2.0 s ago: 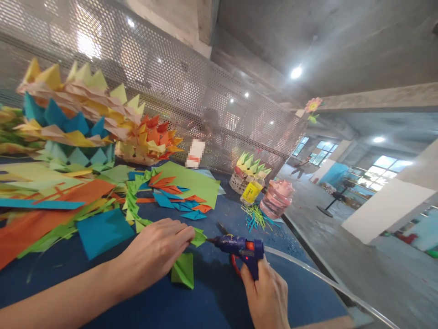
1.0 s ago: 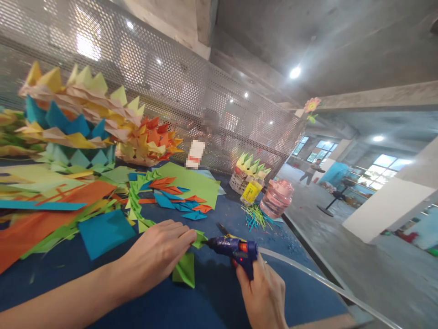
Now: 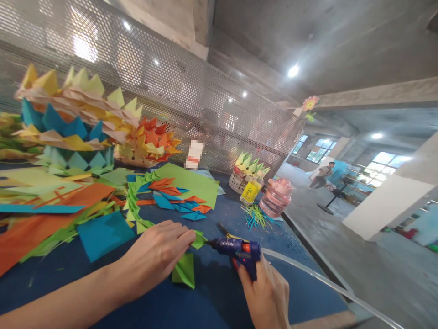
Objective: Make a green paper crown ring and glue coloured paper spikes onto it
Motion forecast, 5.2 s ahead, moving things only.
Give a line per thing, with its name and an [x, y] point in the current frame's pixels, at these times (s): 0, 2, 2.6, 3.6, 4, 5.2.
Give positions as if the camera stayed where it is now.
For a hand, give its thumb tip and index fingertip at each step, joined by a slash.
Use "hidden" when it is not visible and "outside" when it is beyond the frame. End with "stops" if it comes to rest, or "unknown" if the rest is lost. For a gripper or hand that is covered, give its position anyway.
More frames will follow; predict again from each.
blue hot glue gun: [241, 250] [285, 246] [286, 256] [281, 255] stops
small folded green paper piece: [184, 271] [184, 271] [184, 271] [209, 232] [205, 234] [197, 241]
left hand: [187, 240]/[188, 250] [189, 242]/[187, 246] [189, 241]/[189, 245] [184, 237]/[183, 242] [184, 237]/[183, 241] [183, 236]/[180, 248]
right hand: [243, 264]/[249, 253] [283, 256]/[291, 256] [282, 258]/[295, 258] [216, 231]/[214, 235] [209, 231]/[207, 235] [205, 239]/[201, 245]

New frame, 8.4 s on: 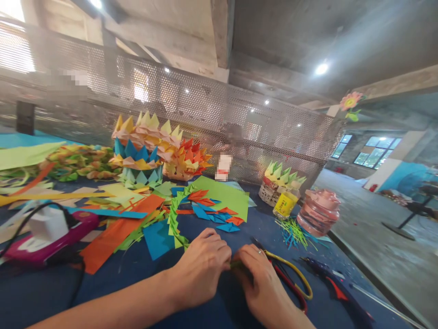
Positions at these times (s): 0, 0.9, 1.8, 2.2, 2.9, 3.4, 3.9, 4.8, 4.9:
green folded paper chain: [174, 228] [174, 228] [182, 246] [179, 240] [160, 263] [162, 262] [162, 267] [162, 243] [162, 243]
left hand: [226, 260]/[223, 270] [224, 268]/[222, 271] [204, 205]/[204, 202] unknown
right hand: [239, 265]/[234, 275] [236, 266]/[233, 276] [236, 268]/[231, 273] [233, 277]/[227, 279] [213, 297]/[207, 301] [205, 294]/[201, 282] [241, 249]/[216, 245] [240, 240]/[223, 235] [240, 242]/[222, 237]

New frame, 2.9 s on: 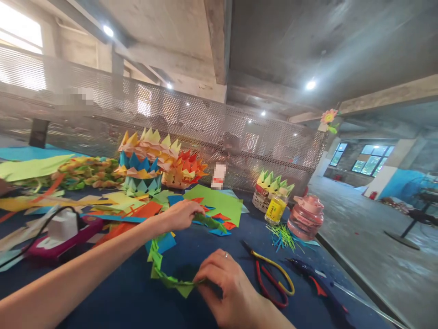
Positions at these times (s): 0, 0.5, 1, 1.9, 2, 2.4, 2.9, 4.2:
green folded paper chain: [155, 259] [157, 261] [157, 265] [157, 242] [157, 242] [166, 220] [197, 216] [189, 215]
left hand: [192, 214]/[205, 216] [195, 224]/[206, 231] [198, 222]/[212, 219] [170, 321]/[182, 314] [177, 306]/[189, 301] [192, 251]/[204, 239] [199, 243]/[204, 239] [201, 263]/[200, 270]
right hand: [200, 285]/[195, 288] [193, 281]/[190, 273] [229, 248]/[206, 244] [229, 240]/[214, 237] [229, 242]/[213, 238] [214, 251]/[201, 253] [225, 249]/[217, 252] [336, 291]/[348, 311]

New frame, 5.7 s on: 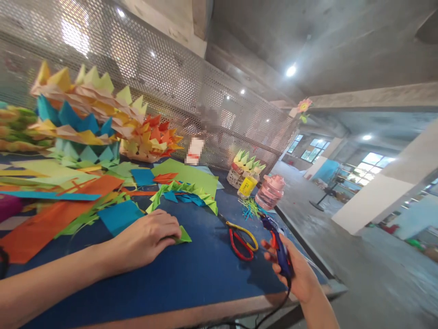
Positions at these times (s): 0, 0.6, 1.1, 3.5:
blue hot glue gun: [276, 240] [229, 243] [214, 244] [215, 252]
right hand: [276, 234]/[268, 245] [222, 253]/[222, 269] [210, 256]/[211, 257] [210, 263]/[209, 265]

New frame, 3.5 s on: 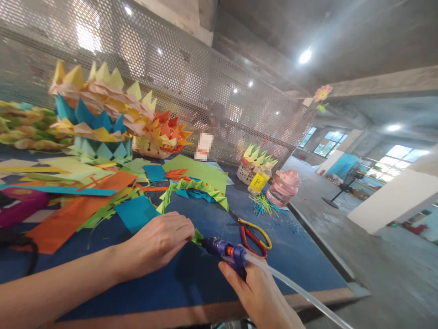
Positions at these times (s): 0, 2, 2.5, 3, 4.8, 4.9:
blue hot glue gun: [229, 253] [245, 248] [243, 255] [237, 254] [216, 260] [218, 258]
right hand: [223, 262]/[222, 263] [236, 257]/[232, 252] [249, 286]/[258, 280] [234, 267]/[244, 279] [225, 254]/[224, 282] [219, 254]/[224, 280]

